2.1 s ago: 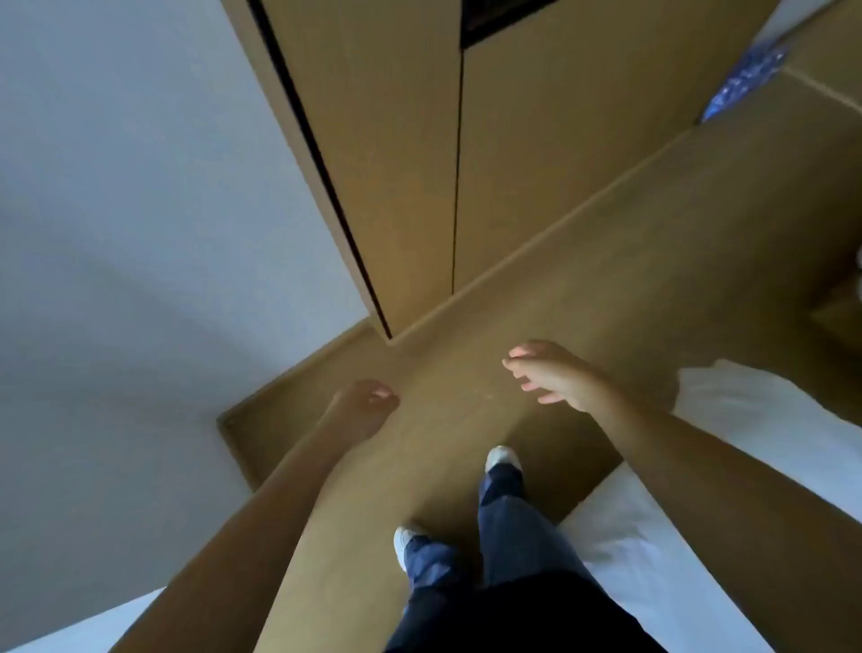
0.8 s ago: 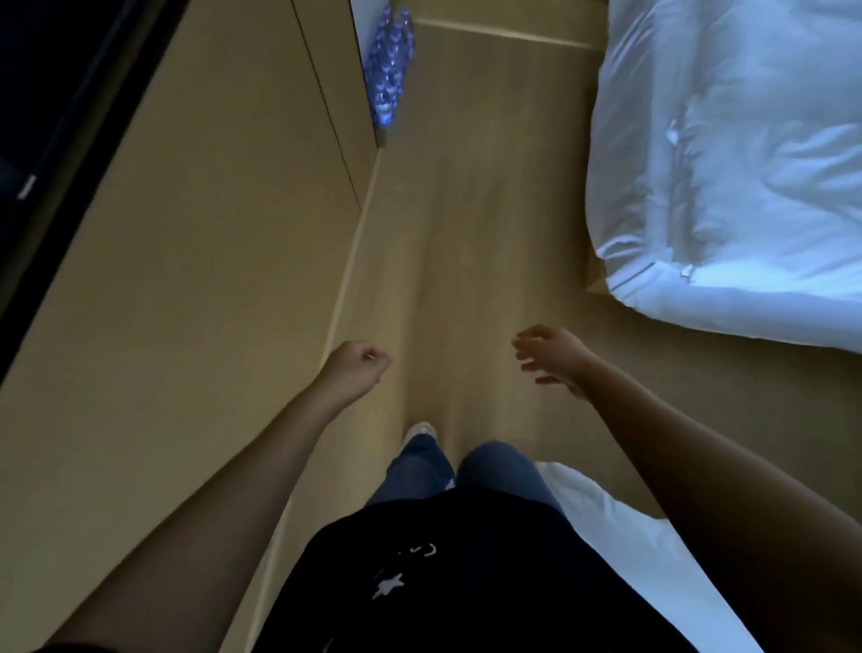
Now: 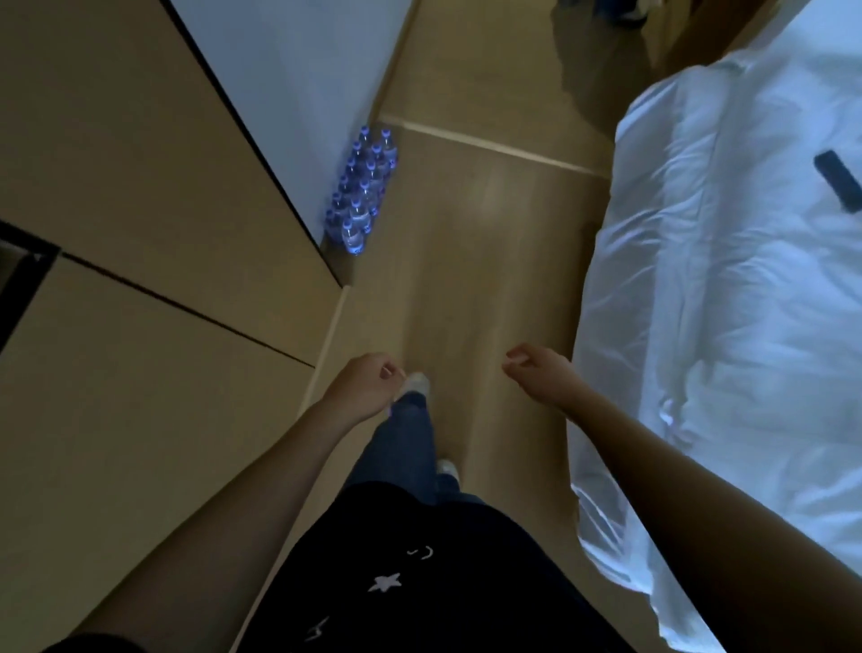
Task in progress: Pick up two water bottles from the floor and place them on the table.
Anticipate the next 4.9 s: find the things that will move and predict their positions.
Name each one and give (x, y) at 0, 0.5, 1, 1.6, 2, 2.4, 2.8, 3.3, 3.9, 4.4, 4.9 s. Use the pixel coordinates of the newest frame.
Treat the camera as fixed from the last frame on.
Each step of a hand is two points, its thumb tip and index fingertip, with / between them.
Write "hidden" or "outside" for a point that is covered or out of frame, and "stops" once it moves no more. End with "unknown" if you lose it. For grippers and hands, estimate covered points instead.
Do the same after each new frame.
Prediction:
clear water bottle with blue cap: (388, 151) (388, 151) (388, 151) (388, 151) (388, 151) (388, 151) (389, 149) (390, 151) (389, 74) outside outside
clear water bottle with blue cap: hidden (380, 169) (380, 169) (380, 169) (380, 169) (380, 169) (379, 168) (382, 168) (385, 105) outside (419, 38)
left hand: (401, 369)/(399, 376) (416, 127)/(412, 139) (435, 48)/(434, 59) (394, 45)/(390, 56) (386, 92)/(381, 101) (385, 138)/(374, 142) (388, 152)/(368, 151) (392, 152)/(380, 151) (396, 74)/(379, 78) outside outside
right hand: (502, 361)/(507, 354) (489, 98)/(491, 108) outside outside/(406, 4) (395, 57)/(391, 60) (397, 124)/(386, 120) (396, 147)/(381, 141) (396, 148)/(386, 140) (394, 63)/(379, 60) outside outside

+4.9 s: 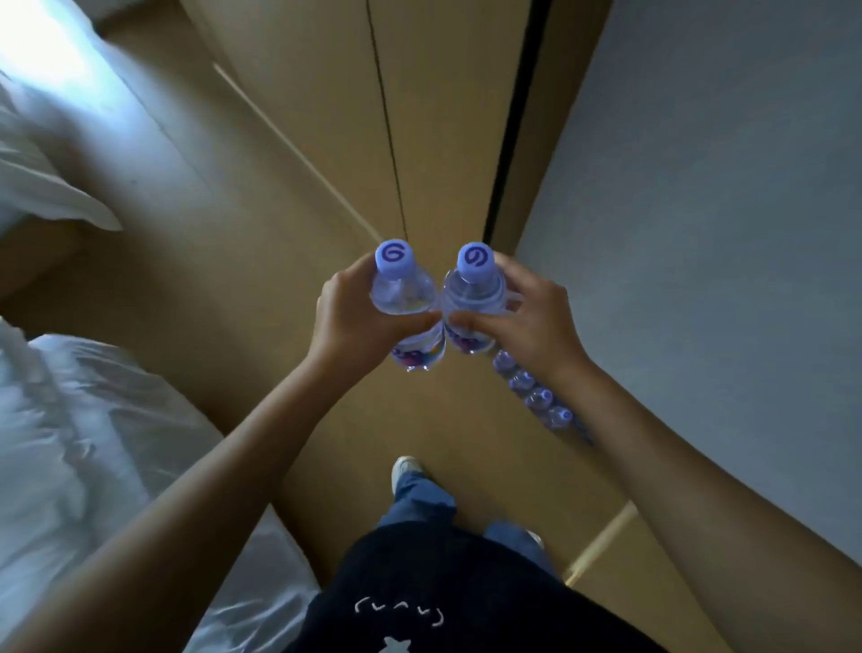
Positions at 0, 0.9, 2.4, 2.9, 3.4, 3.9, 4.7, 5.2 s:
clear water bottle with blue cap: (474, 299) (129, 10) outside outside outside outside outside outside
clear water bottle with blue cap: (407, 304) (82, 41) outside outside outside outside outside outside
left hand: (438, 312)/(419, 282) (80, 10)/outside outside outside outside outside outside outside
right hand: (451, 317)/(467, 262) (108, 12)/outside outside outside outside outside outside outside

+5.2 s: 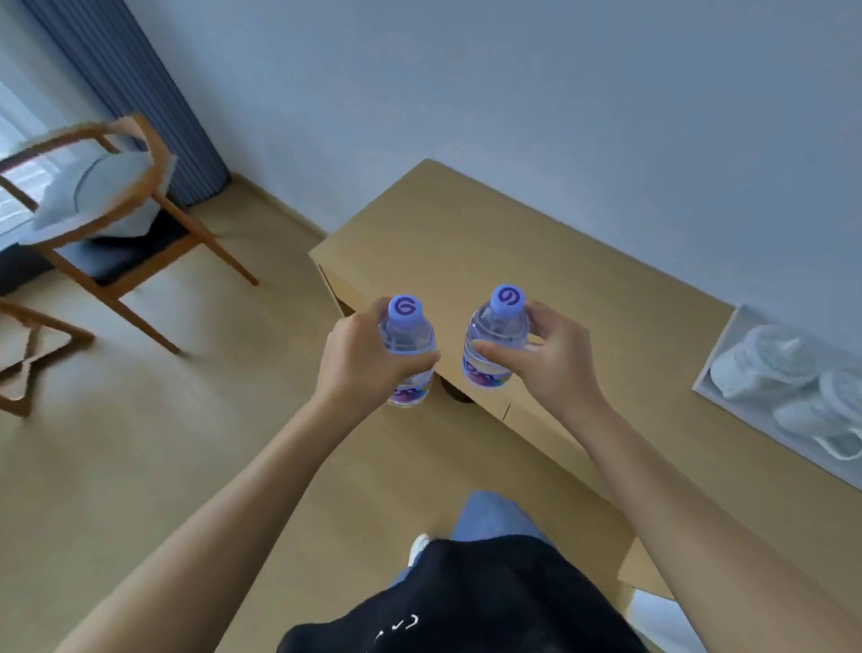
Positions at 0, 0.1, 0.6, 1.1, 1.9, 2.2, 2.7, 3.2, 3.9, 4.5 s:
clear water bottle with blue cap: (496, 338) (497, 305) (521, 214) (540, 211) (541, 218) (541, 218) hidden hidden hidden hidden
clear water bottle with blue cap: (408, 350) (414, 313) (457, 203) (480, 197) (470, 202) (470, 202) hidden hidden hidden hidden
left hand: (433, 355)/(415, 326) (437, 313)/(420, 289) (472, 199)/(458, 187) (490, 198)/(480, 176) (522, 261)/(563, 237) (609, 460)/(670, 454) outside unknown
right hand: (478, 344)/(490, 317) (480, 306)/(493, 284) (505, 210)/(522, 196) (528, 206)/(551, 198) (552, 320)/(592, 327) (627, 543)/(680, 568) outside unknown

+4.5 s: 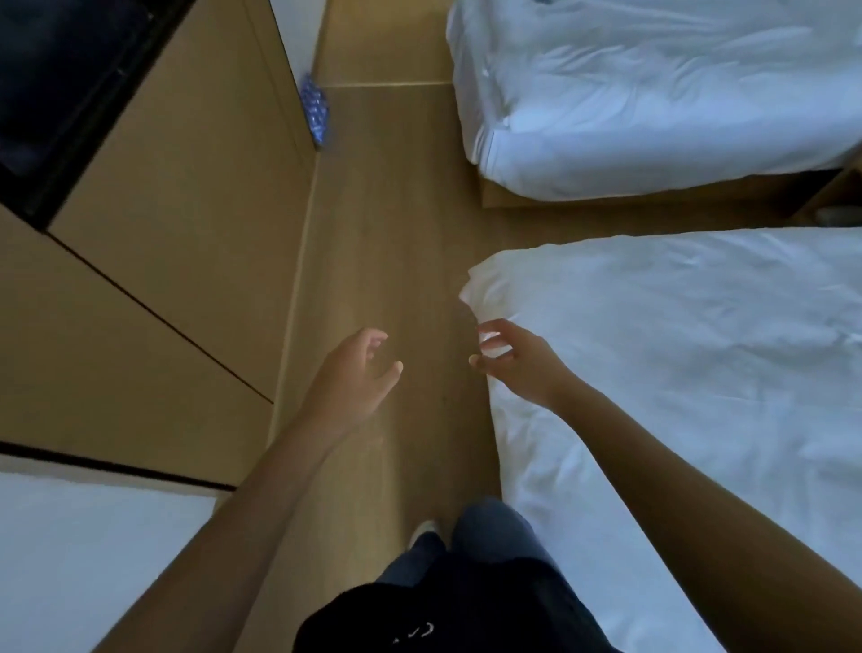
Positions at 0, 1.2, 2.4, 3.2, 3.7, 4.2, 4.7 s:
clear water bottle with blue cap: hidden hidden hidden (316, 70) (316, 70) (321, 98) (319, 78)
clear water bottle with blue cap: hidden hidden hidden (316, 85) (316, 85) (320, 105) (316, 87)
left hand: (399, 364)/(387, 338) (384, 21)/(377, 18) outside outside (316, 56)/(310, 60) (325, 100)/(314, 104) (323, 84)/(316, 87)
right hand: (469, 352)/(478, 326) (420, 23)/(424, 20) outside outside (320, 52)/(316, 54) (326, 101)/(317, 99) (323, 84)/(315, 76)

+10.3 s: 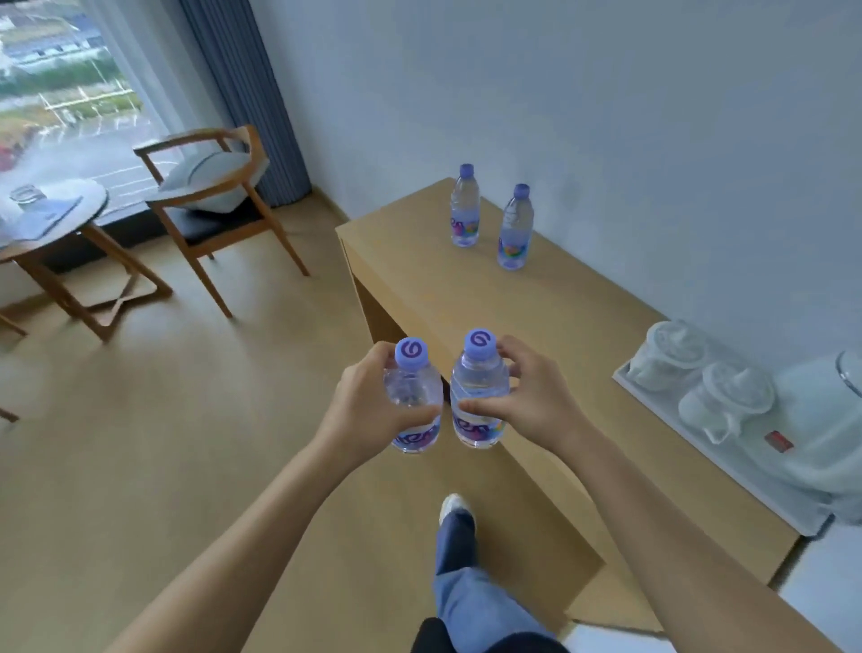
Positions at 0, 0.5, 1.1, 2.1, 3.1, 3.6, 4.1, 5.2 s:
clear water bottle with blue cap: (480, 390) (517, 216) (524, 213) (454, 235) hidden hidden hidden hidden
clear water bottle with blue cap: (414, 396) (462, 227) (475, 218) (442, 196) hidden hidden hidden hidden
left hand: (435, 409)/(415, 366) (470, 256)/(455, 233) (482, 258)/(476, 235) (525, 419)/(565, 397) unknown
right hand: (462, 404)/(473, 357) (502, 255)/(523, 229) (518, 267)/(542, 247) (547, 490)/(603, 526) unknown

